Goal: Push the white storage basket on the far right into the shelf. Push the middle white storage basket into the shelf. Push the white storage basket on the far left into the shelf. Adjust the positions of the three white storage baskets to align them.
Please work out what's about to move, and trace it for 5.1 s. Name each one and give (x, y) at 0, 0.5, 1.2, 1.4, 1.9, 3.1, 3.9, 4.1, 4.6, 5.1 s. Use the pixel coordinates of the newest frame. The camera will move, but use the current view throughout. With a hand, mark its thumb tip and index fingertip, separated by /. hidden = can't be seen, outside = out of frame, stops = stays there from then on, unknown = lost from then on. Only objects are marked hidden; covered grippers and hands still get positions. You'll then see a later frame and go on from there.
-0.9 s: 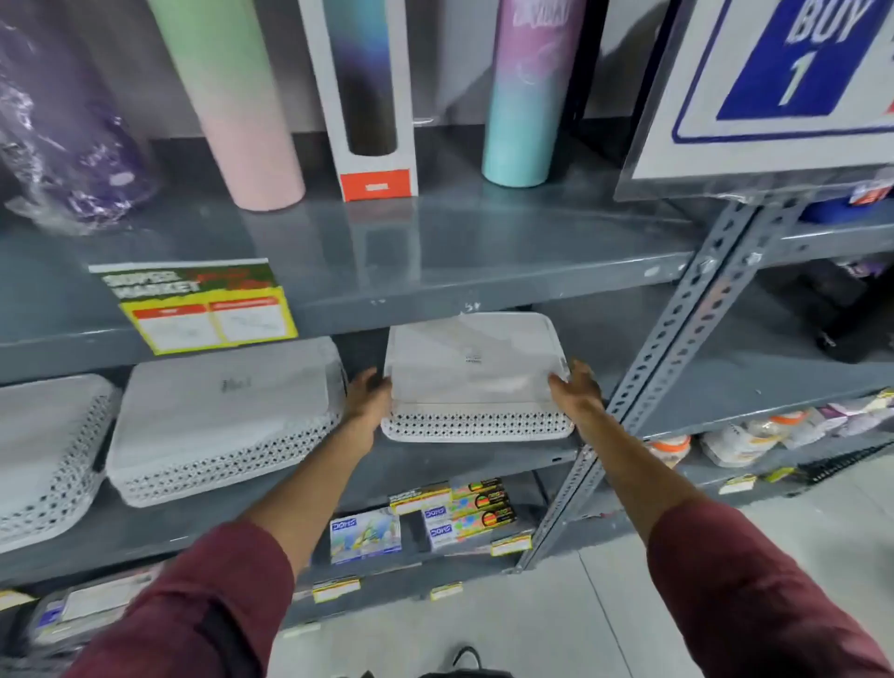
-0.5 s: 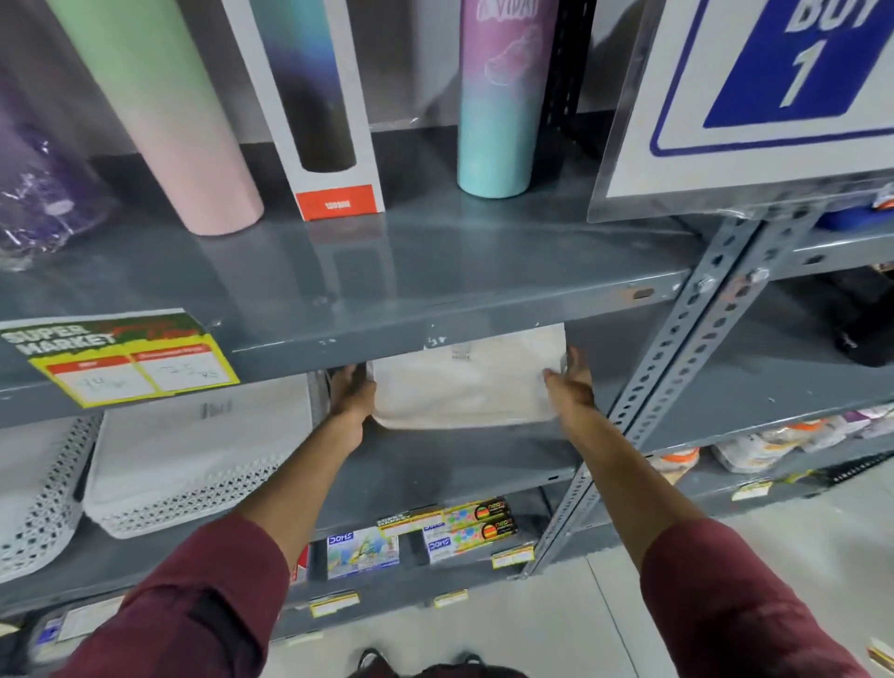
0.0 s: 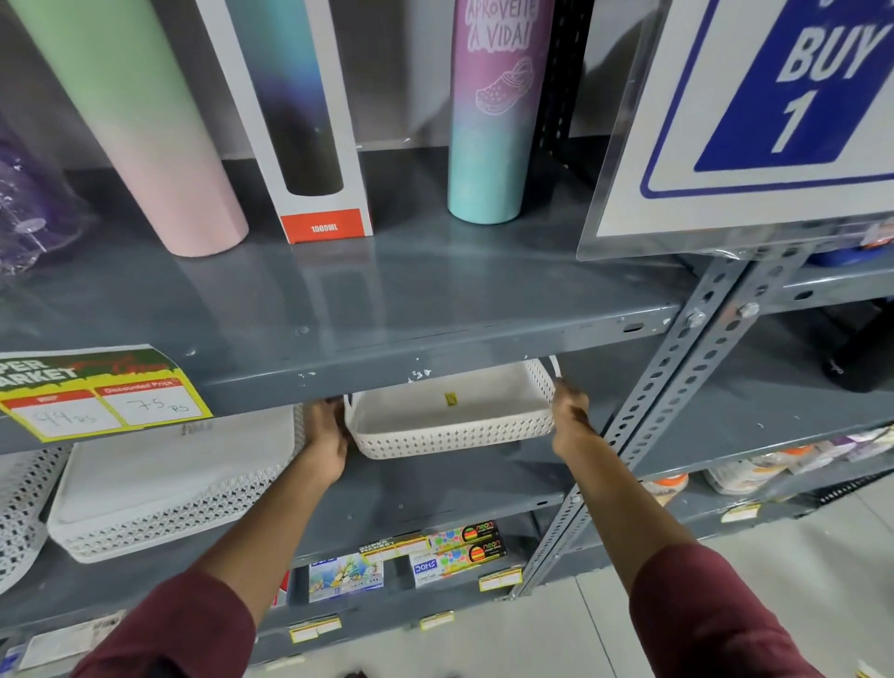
white perforated storage basket: (175, 478) (165, 481) (179, 475) (164, 467) (158, 464) (91, 482) (101, 482) (154, 470) (205, 454) (192, 483)
white perforated storage basket: (24, 510) (24, 510) (24, 510) (24, 510) (24, 510) (111, 457) (110, 482) (69, 489) (9, 494) outside
left hand: (336, 378)/(364, 378) (275, 389)/(278, 375) (101, 455)/(105, 450) (76, 453)/(79, 424) outside/(65, 434) outside outside outside (87, 453)/(83, 445) (57, 515)/(61, 484)
right hand: (561, 380)/(559, 390) (431, 366)/(441, 368) (283, 437)/(289, 413) (294, 421)/(297, 403) (310, 379)/(302, 394) outside outside/(15, 449) (136, 438)/(149, 429) (320, 410)/(355, 393) (321, 447)/(338, 444)

